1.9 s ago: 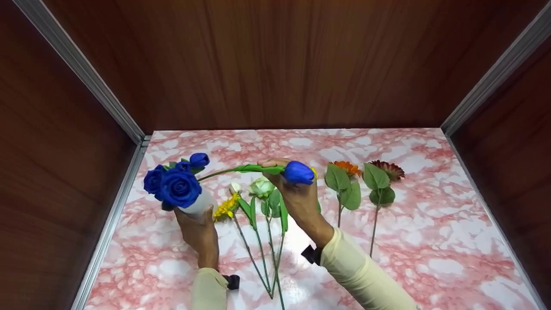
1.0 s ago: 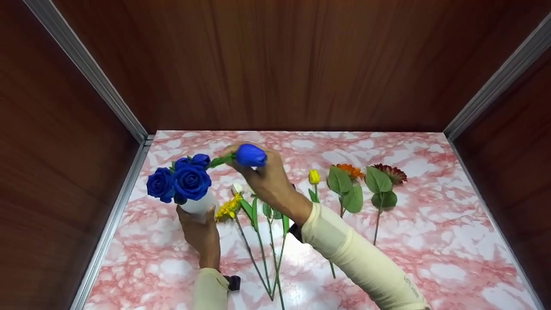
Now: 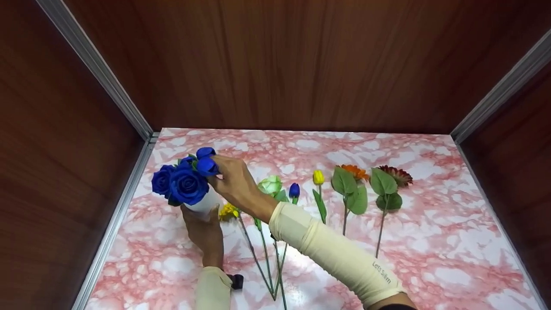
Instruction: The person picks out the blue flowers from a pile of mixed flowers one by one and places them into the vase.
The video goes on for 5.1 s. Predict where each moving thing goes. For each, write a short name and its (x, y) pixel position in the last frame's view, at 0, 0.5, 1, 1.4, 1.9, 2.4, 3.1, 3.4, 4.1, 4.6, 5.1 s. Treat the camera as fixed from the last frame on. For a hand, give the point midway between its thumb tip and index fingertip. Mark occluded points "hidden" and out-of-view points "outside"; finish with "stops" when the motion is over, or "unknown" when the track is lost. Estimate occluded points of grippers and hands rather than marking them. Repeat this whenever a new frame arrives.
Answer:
blue tulip: (207, 166) (204, 173) (203, 178) stops
blue tulip: (294, 196) (294, 196) (294, 196) (294, 196) (294, 196) (294, 196) (294, 196) (294, 196) (312, 215) (323, 209) (326, 215)
left hand: (203, 200) (204, 200) (203, 201) (203, 200) (204, 199) (204, 201) (270, 219) (291, 225) (294, 233) (301, 228) (308, 235)
right hand: (211, 170) (206, 174) (205, 180) (211, 178) (251, 184) (304, 201) (326, 214) (324, 219) (318, 226) (317, 217) (329, 207)

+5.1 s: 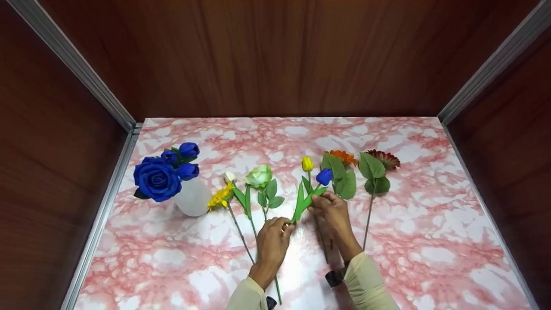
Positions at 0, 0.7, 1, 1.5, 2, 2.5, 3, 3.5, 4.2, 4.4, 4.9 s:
blue tulip: (299, 211) (302, 205) (314, 190) (295, 164) (256, 162) (248, 165) (233, 161) (205, 163) (172, 167) (169, 170) (158, 175)
left hand: (297, 221) (277, 227) (251, 226) (199, 211) (197, 199) (193, 193) stops
right hand: (318, 193) (328, 184) (342, 173) (336, 152) (309, 145) (299, 143) (286, 144) (240, 153) (190, 165) (185, 166) (178, 172)

